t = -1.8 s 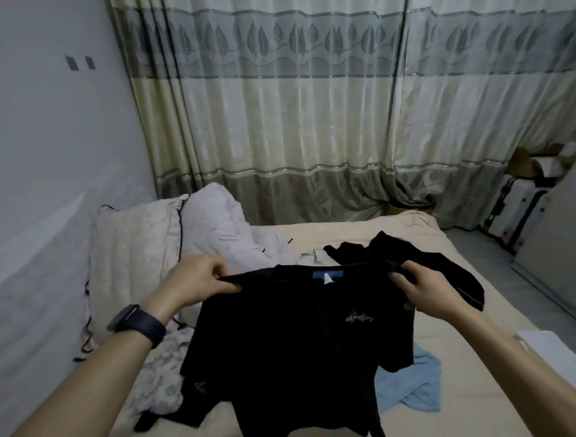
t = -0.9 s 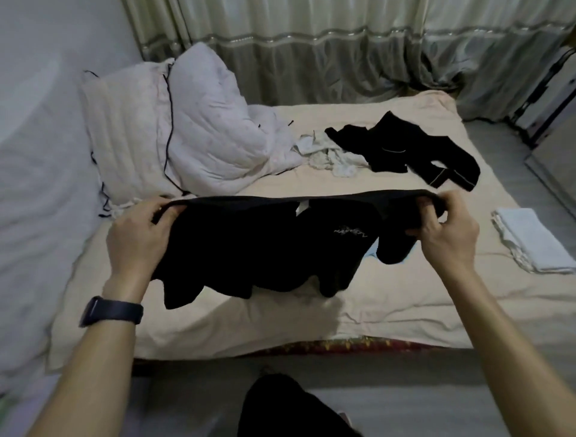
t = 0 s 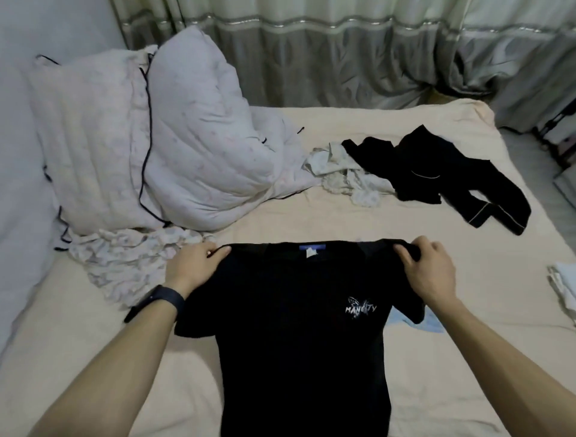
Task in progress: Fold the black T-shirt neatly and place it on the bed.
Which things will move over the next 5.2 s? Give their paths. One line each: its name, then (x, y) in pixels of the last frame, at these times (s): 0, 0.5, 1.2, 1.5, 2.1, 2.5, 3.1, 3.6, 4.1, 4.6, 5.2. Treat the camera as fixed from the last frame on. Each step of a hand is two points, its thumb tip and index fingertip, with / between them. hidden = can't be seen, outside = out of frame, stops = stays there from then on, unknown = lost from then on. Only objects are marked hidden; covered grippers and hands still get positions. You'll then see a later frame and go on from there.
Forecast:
black T-shirt with butterfly print: (304, 360) (301, 324) (304, 331) (308, 347) (305, 348) (300, 341) (313, 328) (342, 310) (350, 314) (354, 320) (308, 341)
left hand: (229, 245)/(213, 265) (263, 257)/(256, 242) (242, 425)/(239, 423) outside (258, 434)/(243, 407) (290, 352)/(287, 329) (336, 294)/(334, 276) (361, 280)/(359, 268) (410, 274)/(405, 273) (416, 274)/(421, 275) (312, 289)/(313, 278)
right hand: (399, 244)/(411, 253) (338, 274)/(346, 259) (370, 416)/(376, 415) outside (367, 433)/(378, 414) (337, 355)/(347, 334) (377, 278)/(380, 287) (414, 292)/(416, 304) (416, 309)/(418, 315) (406, 313)/(413, 317) (343, 327)/(351, 334)

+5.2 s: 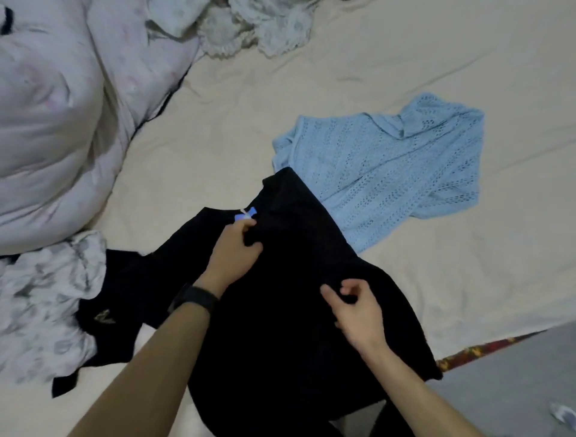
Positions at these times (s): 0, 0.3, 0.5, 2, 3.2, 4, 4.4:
black T-shirt with butterfly print: (284, 320) (281, 314) (274, 310) (276, 310) (203, 362) (197, 370) (168, 379)
left hand: (258, 248)/(254, 226) (291, 199)/(279, 196) (292, 194)/(277, 199) (335, 271)/(297, 243) (145, 319)/(152, 318) (131, 342)/(139, 341) (109, 349)/(110, 344)
right hand: (321, 286)/(340, 283) (328, 250)/(326, 259) (341, 252)/(342, 257) (305, 233)/(298, 211) (133, 292)/(148, 267) (104, 293)/(109, 287) (96, 301)/(79, 307)

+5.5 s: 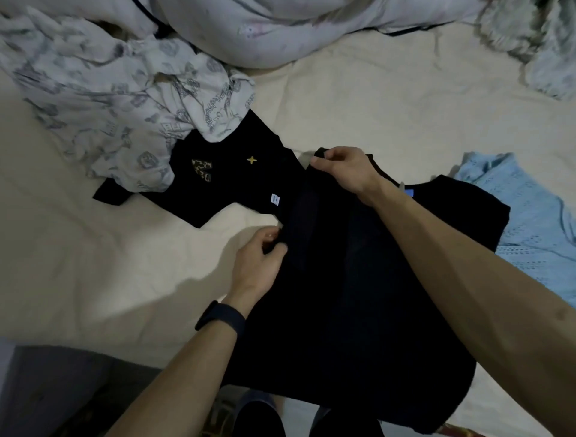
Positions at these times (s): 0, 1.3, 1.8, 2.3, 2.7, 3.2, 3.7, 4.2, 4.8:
black T-shirt with butterfly print: (360, 302) (371, 287) (363, 285) (361, 335) outside outside outside (367, 321) (378, 319)
left hand: (284, 242)/(282, 230) (338, 254)/(342, 222) (252, 354)/(228, 342) (227, 429)/(224, 424) outside outside outside (290, 243)/(272, 224) (282, 229)/(280, 233)
right hand: (309, 162)/(322, 168) (414, 277)/(432, 254) (417, 423)/(435, 419) outside outside outside outside (483, 315)/(502, 308) (511, 303)/(508, 310)

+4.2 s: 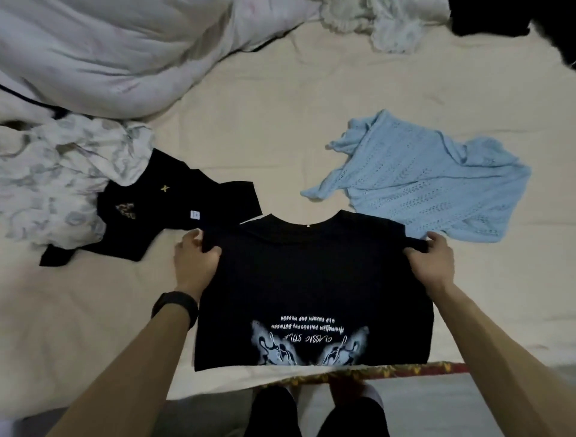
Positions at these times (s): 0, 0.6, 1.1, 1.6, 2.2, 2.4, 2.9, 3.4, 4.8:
black T-shirt with butterfly print: (313, 293) (316, 286) (311, 281) (311, 280) (313, 287) (319, 308) (315, 304) (315, 304) (336, 320)
left hand: (218, 247)/(201, 236) (202, 236)/(205, 241) (198, 224)/(198, 230) (208, 315)/(203, 341) (199, 364)/(204, 367) (208, 396)/(211, 399) (278, 334)/(259, 306) (248, 279)/(236, 254) (418, 376)/(412, 370)
right hand: (406, 251)/(424, 240) (422, 232)/(423, 239) (412, 212)/(412, 215) (411, 313)/(415, 327) (432, 344)/(440, 352) (442, 365)/(448, 372) (365, 334)/(383, 309) (385, 268)/(397, 242) (447, 297)/(436, 304)

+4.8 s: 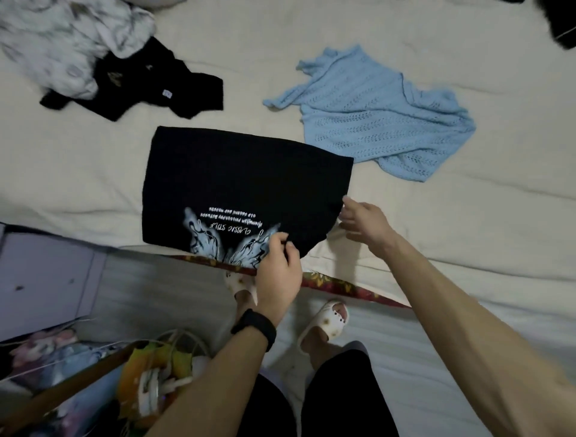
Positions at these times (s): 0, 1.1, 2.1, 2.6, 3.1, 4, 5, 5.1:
black T-shirt with butterfly print: (245, 194) (189, 188) (194, 192) (211, 195) (207, 201) (197, 244) (201, 210) (200, 210)
left hand: (290, 243)/(289, 241) (172, 237)/(170, 231) (148, 233)/(146, 232) (155, 228)/(152, 231) (146, 239)/(152, 244) (124, 287)/(122, 272) (144, 178)/(141, 188) (147, 181)/(139, 191)
right hand: (343, 195)/(340, 210) (215, 140)/(229, 140) (152, 144)/(164, 142) (211, 214)/(233, 214) (219, 240)/(222, 249) (216, 296)/(229, 291) (237, 177)/(249, 191) (235, 180)/(250, 194)

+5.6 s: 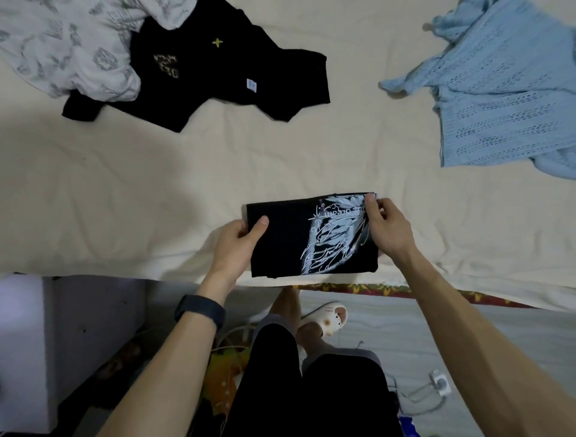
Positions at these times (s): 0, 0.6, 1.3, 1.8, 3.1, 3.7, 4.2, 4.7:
black T-shirt with butterfly print: (312, 235) (317, 238) hidden hidden outside outside outside outside
left hand: (265, 217)/(263, 232) (260, 206)/(257, 220) unknown
right hand: (368, 195)/(366, 209) (375, 212)/(375, 220) unknown

